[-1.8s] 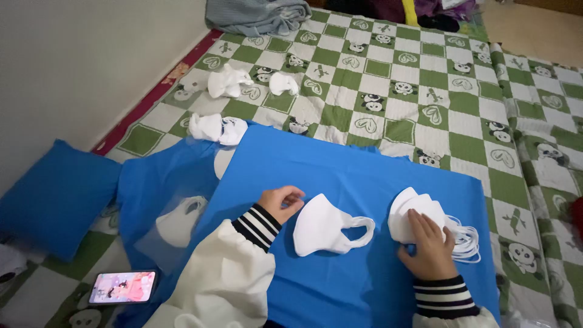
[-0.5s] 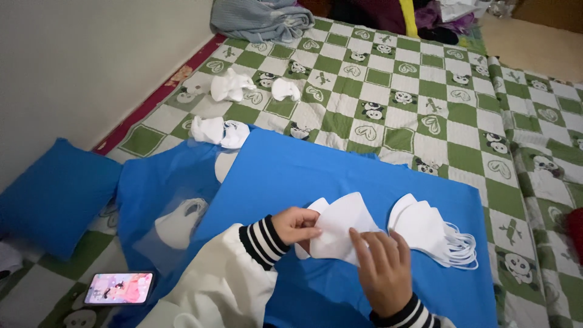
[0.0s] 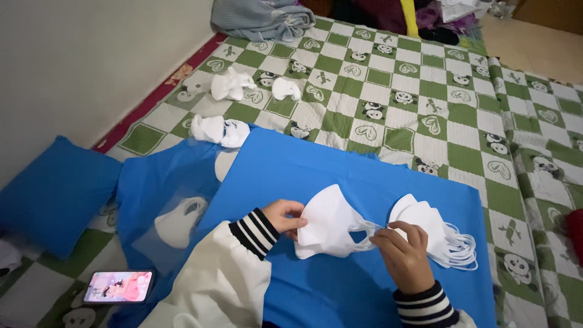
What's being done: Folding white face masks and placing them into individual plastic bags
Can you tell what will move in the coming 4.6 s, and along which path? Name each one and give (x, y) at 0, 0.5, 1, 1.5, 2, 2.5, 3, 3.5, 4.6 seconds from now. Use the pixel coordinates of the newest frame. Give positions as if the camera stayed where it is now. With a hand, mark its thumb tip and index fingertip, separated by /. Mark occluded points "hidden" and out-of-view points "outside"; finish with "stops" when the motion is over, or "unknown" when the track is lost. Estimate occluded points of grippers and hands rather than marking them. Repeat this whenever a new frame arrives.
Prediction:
white face mask: (328, 220) (323, 225) (321, 228) (321, 228) (323, 229) (325, 230) (331, 231) (338, 233) (336, 223)
left hand: (308, 221)/(308, 224) (304, 234)/(303, 220) (302, 238)/(297, 224) (303, 237)/(294, 225) (304, 228)/(294, 223) (304, 230)/(294, 222) (305, 229)/(293, 224) (305, 227)/(295, 224) (305, 219)/(295, 219)
right hand: (378, 240)/(372, 238) (375, 238)/(366, 231) (372, 247)/(355, 236) (359, 250)/(355, 243) (358, 254)/(352, 242) (356, 255)/(350, 241) (356, 253)/(349, 245) (358, 256)/(357, 236) (419, 254)/(415, 234)

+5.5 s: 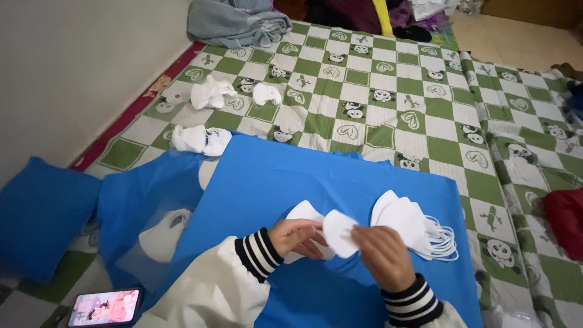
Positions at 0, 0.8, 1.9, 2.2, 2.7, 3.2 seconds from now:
white face mask: (341, 233) (313, 230) (305, 234) stops
left hand: (313, 227)/(330, 228) (295, 229)/(299, 209) (287, 234)/(286, 210) (287, 233)/(285, 207) (290, 228)/(285, 208) (290, 228)/(287, 220)
right hand: (358, 248)/(354, 233) (351, 247)/(347, 238) (352, 246)/(343, 242) (354, 250)/(345, 241) (348, 251)/(340, 241) (346, 252)/(337, 245)

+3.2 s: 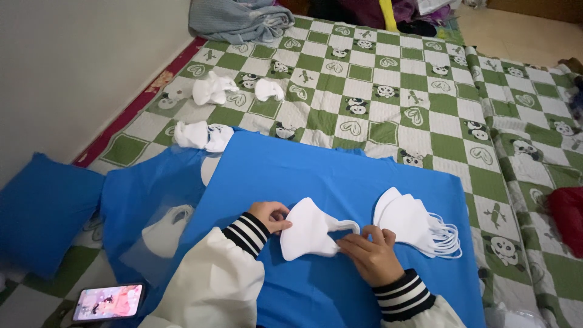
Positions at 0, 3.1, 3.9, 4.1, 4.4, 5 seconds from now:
white face mask: (406, 220) (406, 220) (409, 218) (424, 205) (333, 224) (300, 238)
left hand: (292, 224)/(288, 216) (292, 221)/(288, 211) (293, 216)/(288, 206) (294, 205)/(294, 199) (289, 208)/(330, 223) (292, 226)/(301, 225)
right hand: (347, 249)/(339, 241) (448, 310)/(434, 279) (423, 236)/(418, 229) (437, 221)/(437, 221) (353, 245)/(356, 230) (344, 249)/(337, 240)

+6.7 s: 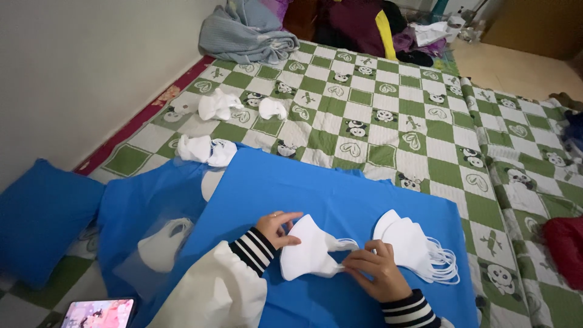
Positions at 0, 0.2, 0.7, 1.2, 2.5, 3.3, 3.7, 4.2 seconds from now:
white face mask: (407, 242) (407, 242) (407, 242) (407, 242) (403, 241) (406, 240) (375, 237) (337, 250)
left hand: (301, 241)/(301, 214) (302, 243)/(302, 217) (298, 235)/(299, 221) (298, 235)/(298, 221) (299, 235)/(298, 218) (298, 229)/(294, 215) (306, 221)/(318, 238) (315, 267)/(329, 249)
right hand: (346, 270)/(342, 263) (346, 270)/(342, 263) (342, 276)/(339, 262) (342, 273)/(336, 259) (392, 259)/(405, 240) (423, 243)/(423, 254) (379, 264)/(383, 249) (335, 278)/(334, 270)

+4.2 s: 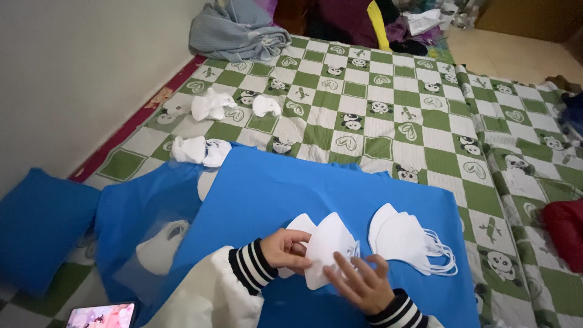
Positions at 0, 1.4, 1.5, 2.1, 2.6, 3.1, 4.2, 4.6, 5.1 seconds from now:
white face mask: (329, 248) (299, 245) stops
left hand: (310, 265)/(324, 246) (282, 259)/(295, 233) (282, 259)/(296, 232) (285, 258)/(297, 222) (287, 238)/(291, 213) (289, 237)/(293, 215) (289, 238)/(292, 216) (287, 230)/(289, 211) (286, 223)/(287, 205)
right hand: (331, 275)/(329, 267) (358, 255)/(343, 243) (347, 263)/(336, 246) (345, 265)/(338, 256) (338, 272)/(332, 254) (341, 267)/(333, 258) (397, 264)/(392, 235) (412, 243)/(406, 227) (413, 238)/(421, 215)

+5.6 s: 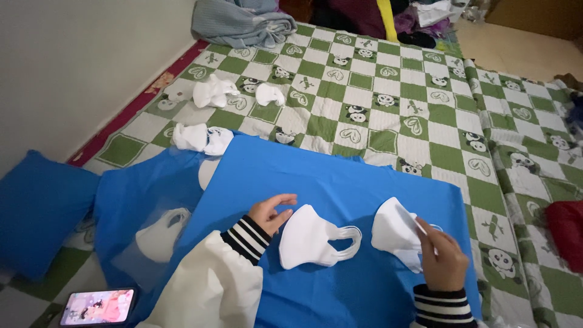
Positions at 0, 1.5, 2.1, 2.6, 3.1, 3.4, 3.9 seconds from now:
white face mask: (410, 224) (305, 237) stops
left hand: (292, 212)/(296, 197) (290, 239)/(285, 237) (291, 239)/(284, 237) (293, 231)/(284, 227) (292, 229)/(291, 215) stops
right hand: (420, 234)/(419, 222) (361, 244)/(354, 237) (342, 263)/(339, 243) (344, 259)/(341, 252) (340, 264)/(339, 251) (341, 263)/(339, 250) (341, 263)/(343, 244)

